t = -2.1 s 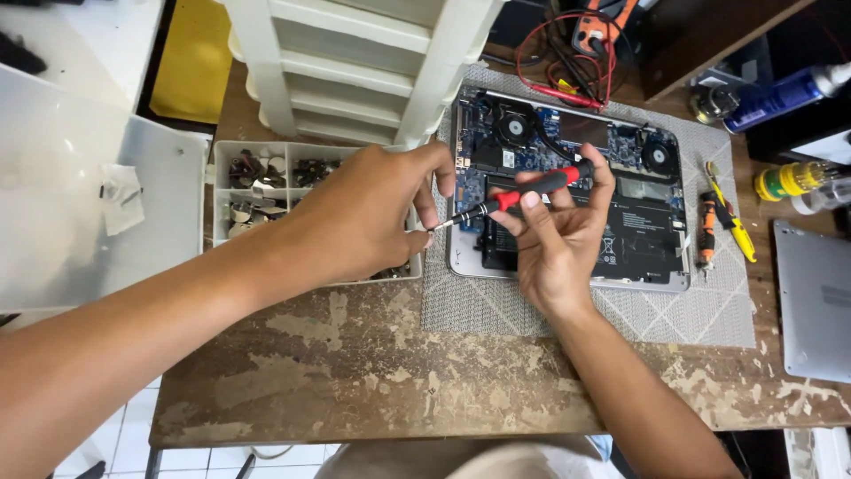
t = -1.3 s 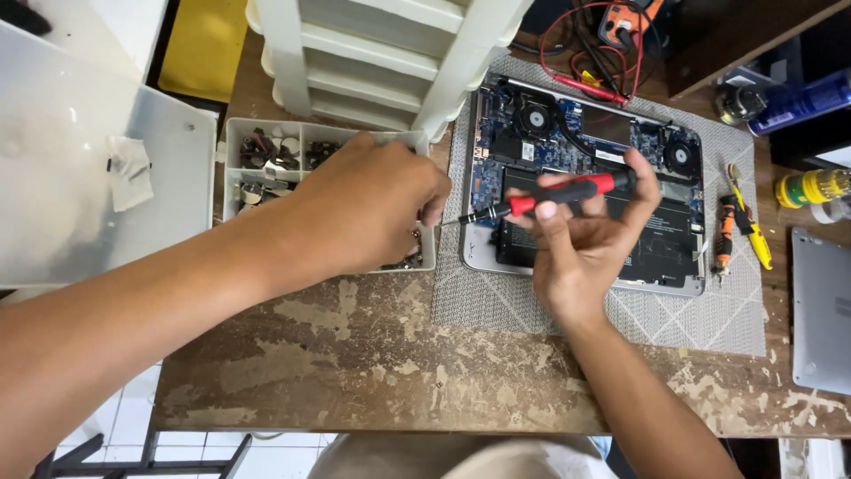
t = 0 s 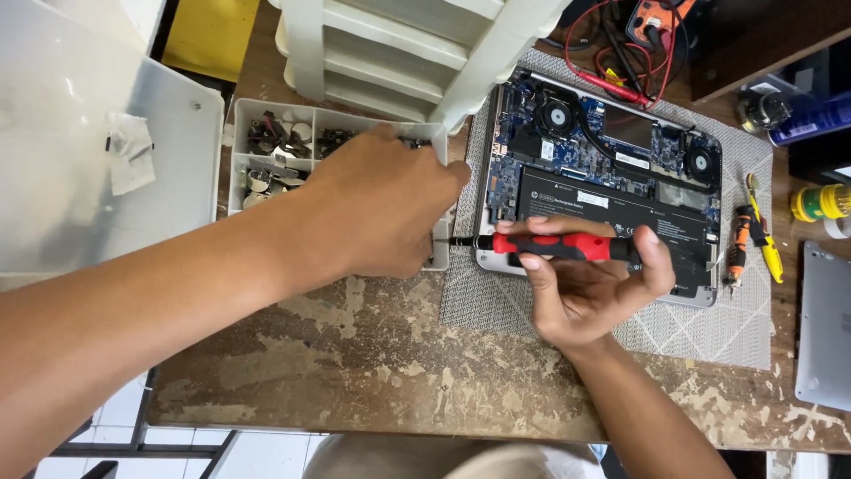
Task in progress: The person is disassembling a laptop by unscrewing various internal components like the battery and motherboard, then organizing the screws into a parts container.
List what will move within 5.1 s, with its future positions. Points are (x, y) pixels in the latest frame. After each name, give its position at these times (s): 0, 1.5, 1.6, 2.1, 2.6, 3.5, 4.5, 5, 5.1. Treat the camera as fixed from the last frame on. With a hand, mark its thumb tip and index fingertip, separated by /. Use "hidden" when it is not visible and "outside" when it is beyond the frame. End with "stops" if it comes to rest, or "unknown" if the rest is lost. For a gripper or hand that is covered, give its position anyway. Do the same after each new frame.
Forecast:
red and black screwdriver: (539, 245) (503, 191) (507, 184) (505, 189) (496, 190) (490, 196) (514, 191) (506, 192) (498, 196)
left hand: (401, 223)/(432, 192) (410, 242)/(410, 223) (398, 223)/(412, 217) (390, 222)/(406, 223) (396, 214)/(408, 215) (384, 220)/(407, 218) (378, 222)/(408, 222) (390, 219)/(405, 217) (387, 215)/(403, 217)
right hand: (535, 248)/(635, 240) (498, 216)/(583, 168) (504, 213)/(587, 157) (498, 216)/(580, 167) (491, 220)/(568, 157) (484, 219)/(555, 175) (509, 212)/(601, 187) (499, 214)/(587, 184) (486, 222)/(580, 181)

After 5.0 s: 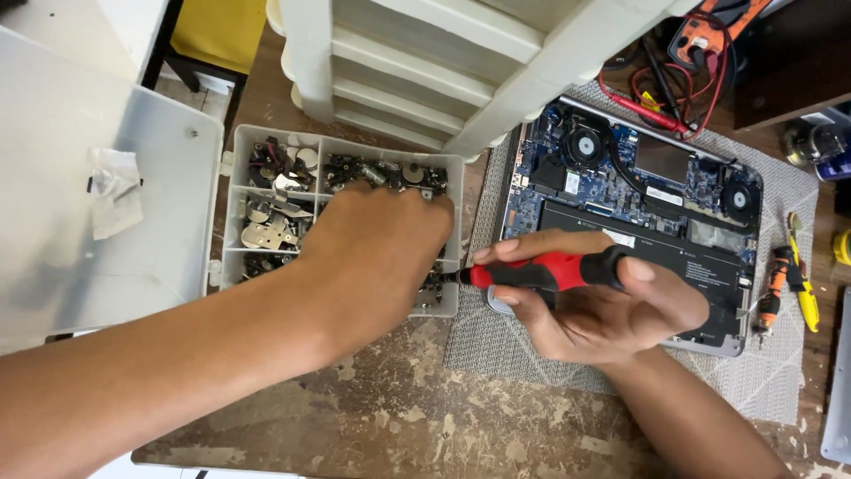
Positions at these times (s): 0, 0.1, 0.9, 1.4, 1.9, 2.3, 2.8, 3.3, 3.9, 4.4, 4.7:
red and black screwdriver: (528, 273) (518, 274) (526, 247) (623, 176) (628, 170) (623, 171) (624, 168) (641, 162) (674, 176) (685, 172) (686, 167)
tiny screw: hidden hidden hidden (494, 254) (502, 243) (499, 244) (494, 243) (524, 233) (513, 226) (526, 216) (541, 218)
left hand: (399, 266)/(415, 265) (396, 262)/(413, 264) (393, 263)/(416, 270) (506, 291)/(500, 270) (499, 273)/(498, 273) (499, 268)/(491, 285) (499, 287)/(488, 291) (521, 260)/(525, 258) (504, 245)/(514, 253) (535, 258)/(540, 230) (519, 273)/(529, 254)
right hand: (517, 285)/(625, 294) (503, 290)/(616, 288) (506, 255)/(619, 222) (633, 178)/(749, 106) (637, 171)/(751, 103) (634, 171)/(744, 103) (639, 166)/(741, 100) (656, 159)/(764, 94) (665, 182)/(843, 135) (687, 162)/(831, 120) (724, 158)/(814, 115)

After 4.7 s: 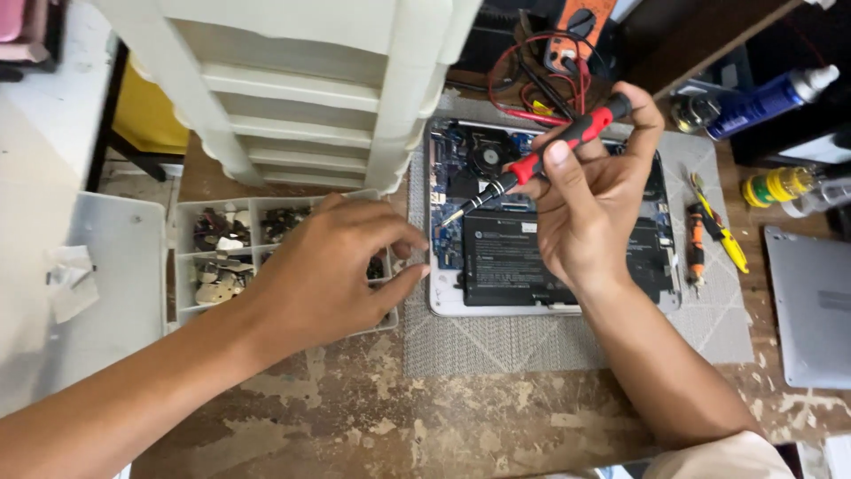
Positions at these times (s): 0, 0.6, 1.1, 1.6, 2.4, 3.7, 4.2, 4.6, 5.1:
red and black screwdriver: (539, 158) (558, 237) (530, 245) (521, 253) (516, 270) (512, 266) (504, 266) (510, 266) (509, 275)
left hand: (423, 274)/(429, 256) (433, 347)/(445, 289) (427, 338)/(450, 286) (431, 344)/(452, 287) (428, 340)/(452, 293) (425, 328)/(453, 294) (403, 325)/(456, 295) (395, 321)/(452, 293) (391, 313)/(455, 288)
right hand: (556, 145)/(618, 98) (539, 241)/(622, 195) (510, 255)/(580, 205) (499, 265)/(565, 221) (501, 279)/(552, 259) (472, 281)/(540, 256) (485, 277)/(531, 257) (492, 273)/(542, 260) (492, 279)/(543, 265)

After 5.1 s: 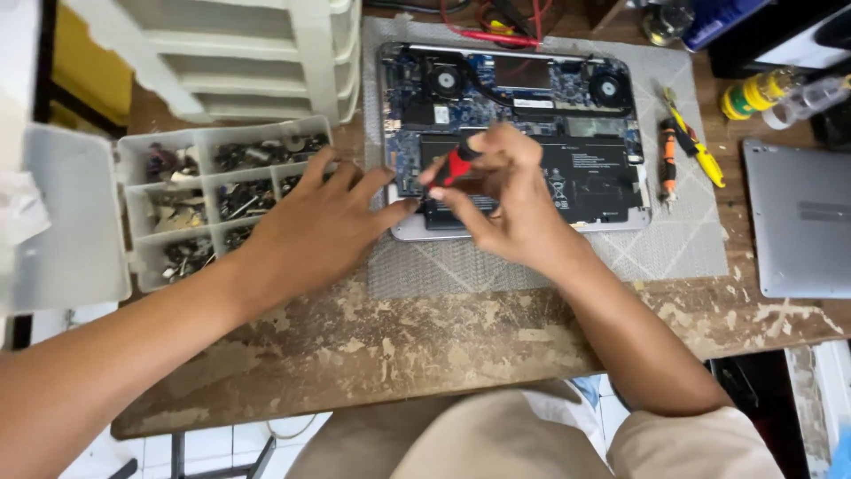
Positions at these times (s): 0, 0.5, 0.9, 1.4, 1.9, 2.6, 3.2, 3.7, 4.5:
red and black screwdriver: (451, 169) (455, 168) (457, 177) (456, 169) (447, 166) (637, 123) (671, 119) (699, 133) (670, 143)
left hand: (353, 233)/(413, 204) (364, 224)/(412, 208) (366, 222)/(407, 208) (378, 219)/(404, 214) (380, 224)/(411, 221) (393, 234)/(427, 217) (506, 194)/(526, 198) (506, 161)/(528, 171) (544, 130)/(557, 149)
right hand: (441, 183)/(474, 145) (436, 193)/(485, 140) (435, 188)/(494, 150) (436, 187)/(486, 142) (429, 190)/(462, 136) (603, 128)/(723, 66) (658, 117)/(771, 71) (669, 128)/(782, 99) (640, 146)/(756, 96)

